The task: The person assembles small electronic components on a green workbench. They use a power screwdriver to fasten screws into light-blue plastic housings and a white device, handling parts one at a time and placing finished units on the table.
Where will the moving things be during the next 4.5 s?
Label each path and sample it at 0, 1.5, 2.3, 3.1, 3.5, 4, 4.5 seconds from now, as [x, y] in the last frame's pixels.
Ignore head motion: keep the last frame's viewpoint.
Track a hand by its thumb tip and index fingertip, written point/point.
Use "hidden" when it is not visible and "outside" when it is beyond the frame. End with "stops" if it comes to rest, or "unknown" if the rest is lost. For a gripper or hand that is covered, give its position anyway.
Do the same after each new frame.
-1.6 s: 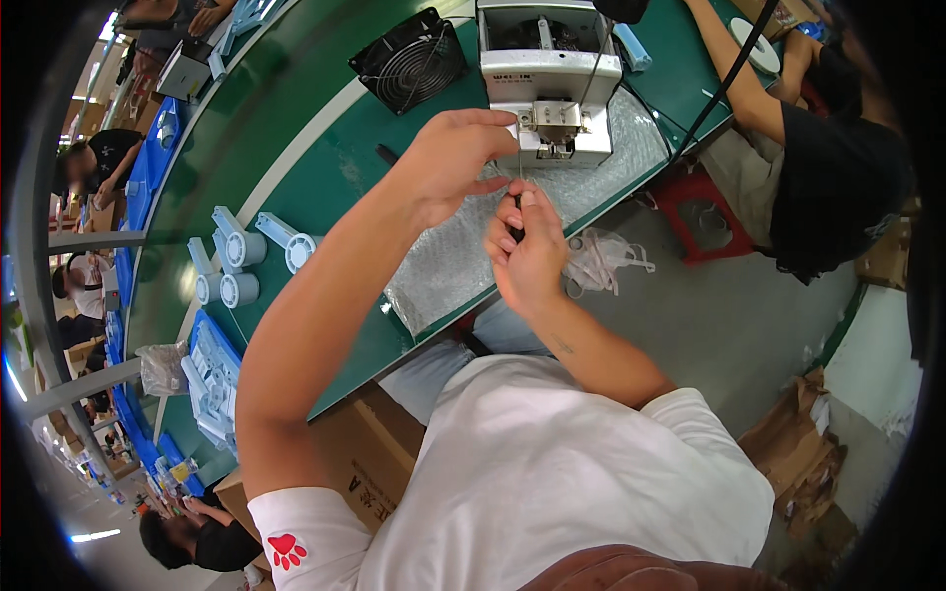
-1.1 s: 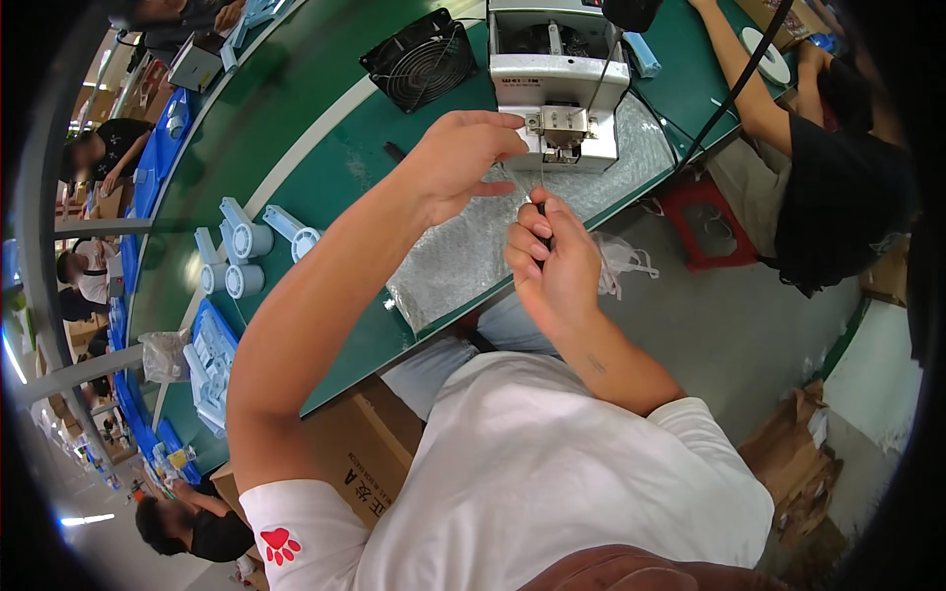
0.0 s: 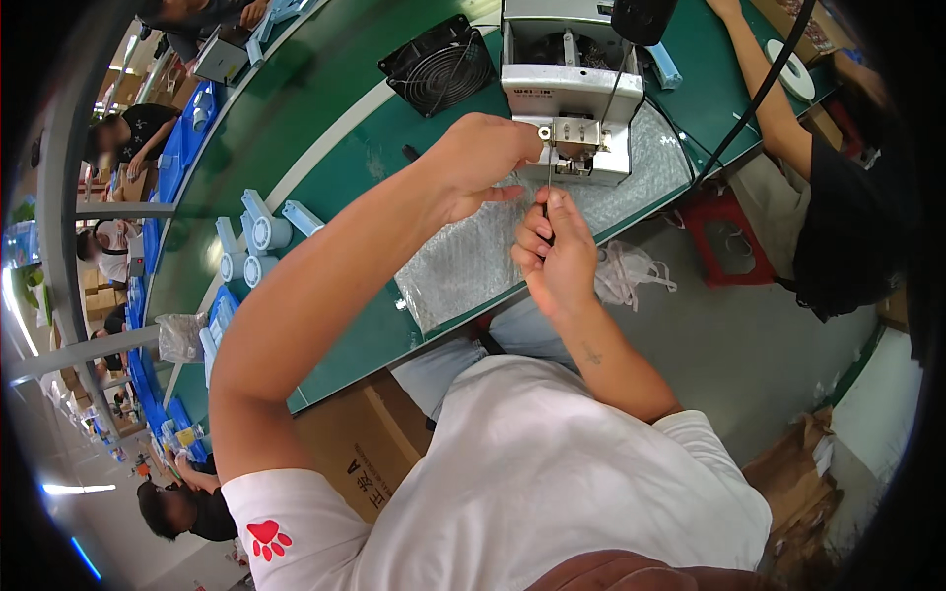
small black-handled screwdriver: [548, 207] hidden [559, 178] [598, 140] [606, 189] [481, 212] [481, 212]
small metal ring: [544, 133] hidden hidden hidden hidden hidden [514, 229]
left hand: [538, 151]/[539, 143] [539, 129]/[523, 132] [546, 124]/[530, 132] [551, 130]/[534, 133] [521, 157]/[510, 165] [460, 220]/[466, 229] [506, 222]/[511, 239]
right hand: [554, 195]/[540, 198] [546, 195]/[533, 197] [558, 185]/[546, 200] [595, 158]/[586, 142] [601, 198]/[589, 177] [627, 0]/outside unknown

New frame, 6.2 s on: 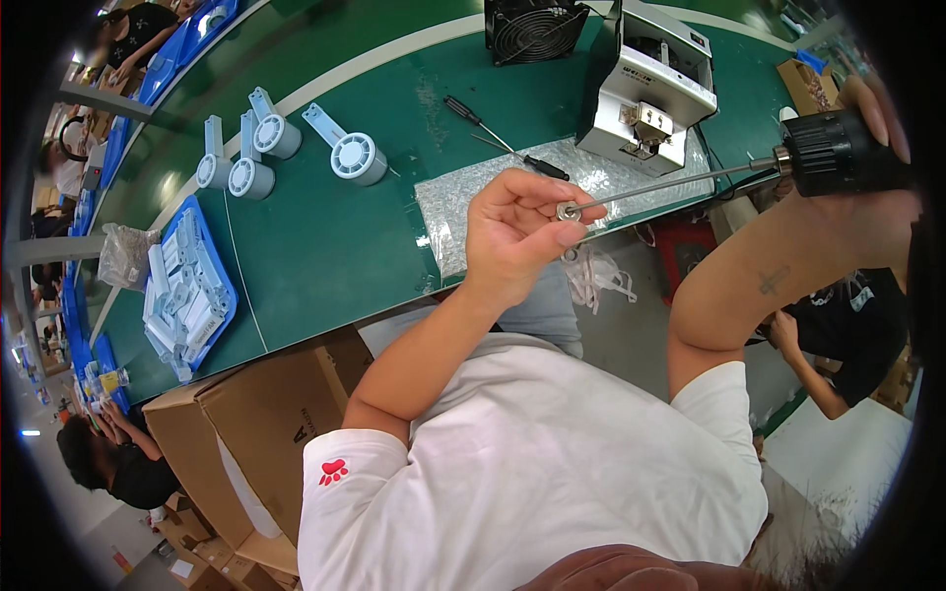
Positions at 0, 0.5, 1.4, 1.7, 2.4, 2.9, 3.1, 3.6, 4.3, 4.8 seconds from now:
black electric screwdriver: hidden hidden [829, 132] [828, 124] [829, 117] [856, 129] [835, 128] [777, 105] [763, 46] [725, 45]
small metal ring: [568, 213] [553, 192] [633, 165] [620, 168] [678, 151] [693, 156] [700, 158] [713, 136] hidden hidden
light-blue plastic fan housing: [350, 151] [350, 151] [350, 151] [350, 151] [350, 151] [350, 151] [350, 151] [350, 151] [361, 155] [517, 188]
left hand: [574, 236]/[555, 187] [557, 201]/[556, 177] [633, 171]/[640, 123] [620, 183]/[619, 152] [671, 171]/[675, 133] [685, 163]/[712, 108] [655, 190]/[688, 50] [384, 212]/[379, 195] [363, 173]/[334, 145] [515, 206]/[499, 168]

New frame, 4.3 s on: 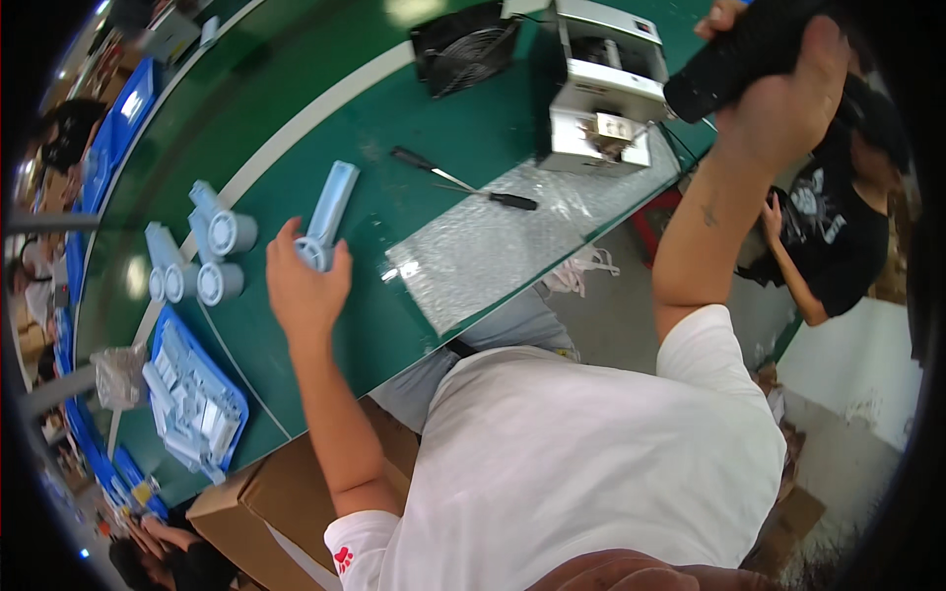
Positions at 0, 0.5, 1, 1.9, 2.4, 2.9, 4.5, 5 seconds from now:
black electric screwdriver: [739, 56] [705, 77] [700, 121] hidden hidden [683, 96] hidden hidden
small metal ring: hidden hidden [627, 161] hidden hidden [614, 139] hidden hidden
light-blue plastic fan housing: [322, 229] [490, 232] [496, 221] [476, 223] [471, 225] [494, 217] [481, 215] [477, 224]
left hand: [330, 248]/[292, 226] [492, 250]/[468, 218] [497, 241]/[479, 212] [484, 238]/[464, 214] [480, 241]/[461, 216] [494, 239]/[474, 212] [487, 238]/[466, 212] [484, 242]/[464, 218]

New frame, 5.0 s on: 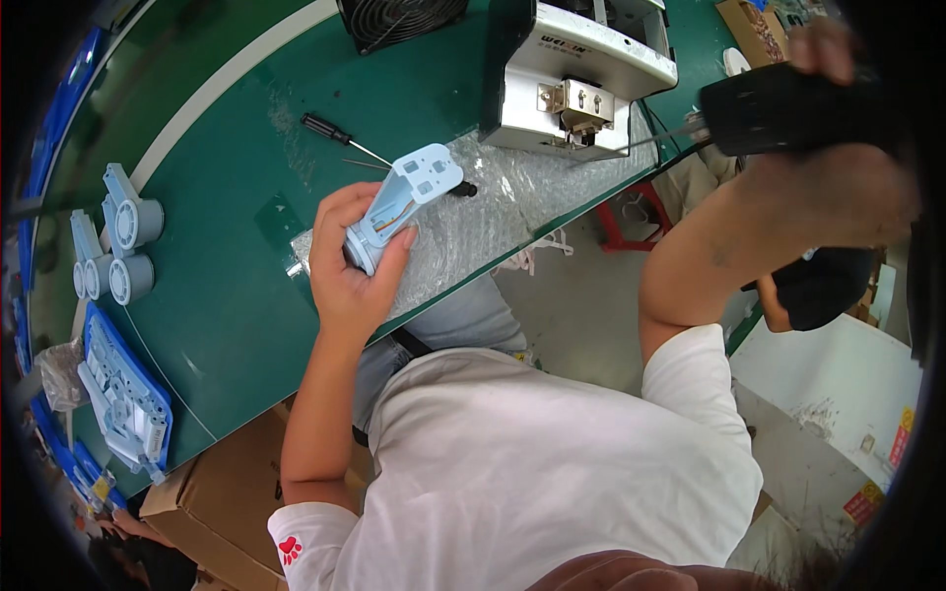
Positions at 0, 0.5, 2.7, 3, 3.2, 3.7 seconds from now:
black electric screwdriver: hidden [743, 55] [756, 67] [769, 139] [676, 93] [676, 108]
small metal ring: hidden hidden hidden [646, 159] [552, 141] [549, 153]
light-blue plastic fan housing: [396, 211] [397, 210] [400, 210] [417, 212] [428, 215] [438, 218]
left hand: [405, 233]/[378, 205] [410, 232]/[382, 202] [409, 233]/[379, 201] [421, 230]/[393, 198] [430, 235]/[401, 202] [432, 238]/[402, 203]

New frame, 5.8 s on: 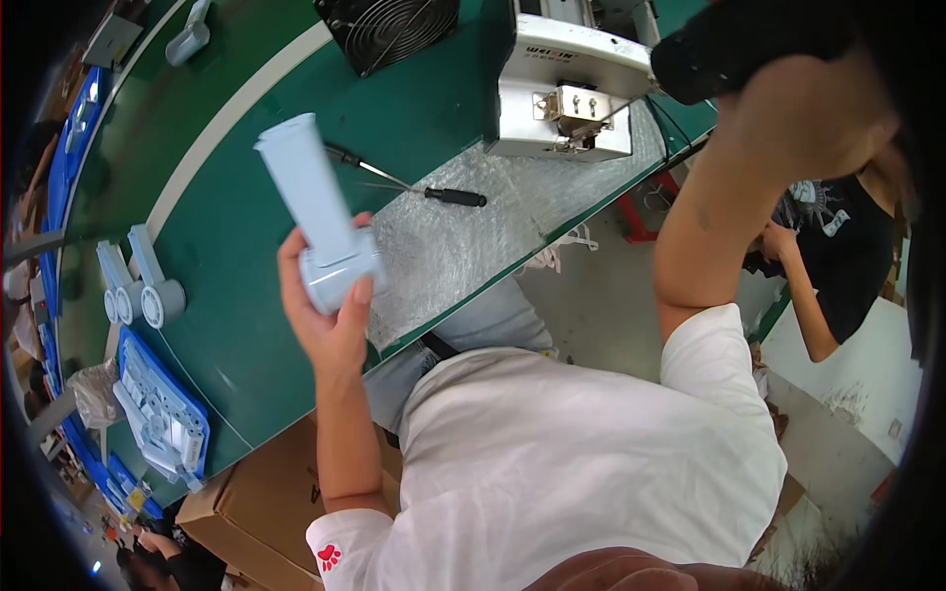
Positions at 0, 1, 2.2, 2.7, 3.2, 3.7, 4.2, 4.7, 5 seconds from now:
black electric screwdriver: hidden [646, 117] [730, 209] [704, 161] [673, 117] [664, 137] [646, 153] [728, 38] [778, 148]
small metal ring: hidden [543, 173] hidden hidden [572, 172] [571, 183] [521, 200] [605, 181] [666, 171]
light-blue plastic fan housing: [322, 222] [425, 262] [415, 239] [423, 227] [445, 241] [442, 241] [438, 232] [430, 233] [439, 235]
left hand: [374, 275]/[313, 219] [439, 273]/[403, 248] [431, 257]/[390, 233] [437, 247]/[398, 227] [456, 253]/[420, 230] [457, 251]/[419, 228] [449, 246]/[411, 223] [439, 250]/[407, 228] [453, 248]/[418, 225]

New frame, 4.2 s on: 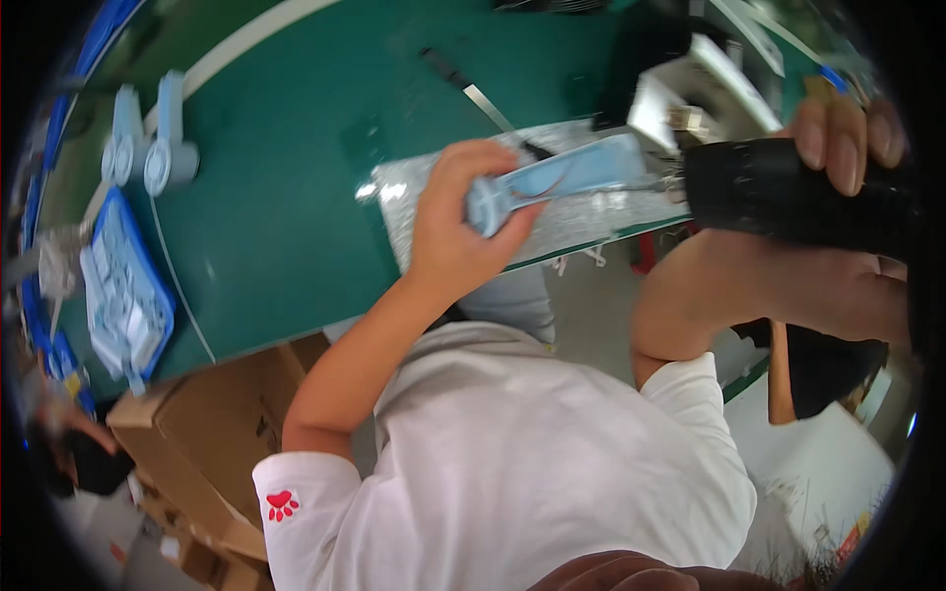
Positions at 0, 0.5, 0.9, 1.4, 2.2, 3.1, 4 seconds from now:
black electric screwdriver: [791, 192] [868, 150] [861, 232] [791, 159] [895, 254] [870, 163] [790, 168]
small metal ring: [673, 182] [741, 199] [782, 212] [692, 161] hidden hidden [696, 171]
light-blue plastic fan housing: [544, 182] [547, 179] [552, 184] [547, 188] outside outside hidden
light-blue plastic fan housing: [170, 151] [170, 151] [170, 151] [170, 151] [170, 151] [243, 141] [554, 207]
left hand: [528, 203]/[506, 165] [517, 203]/[500, 168] [535, 206]/[516, 168] [536, 212]/[519, 171] outside [285, 148]/[259, 131] [544, 222]/[523, 184]

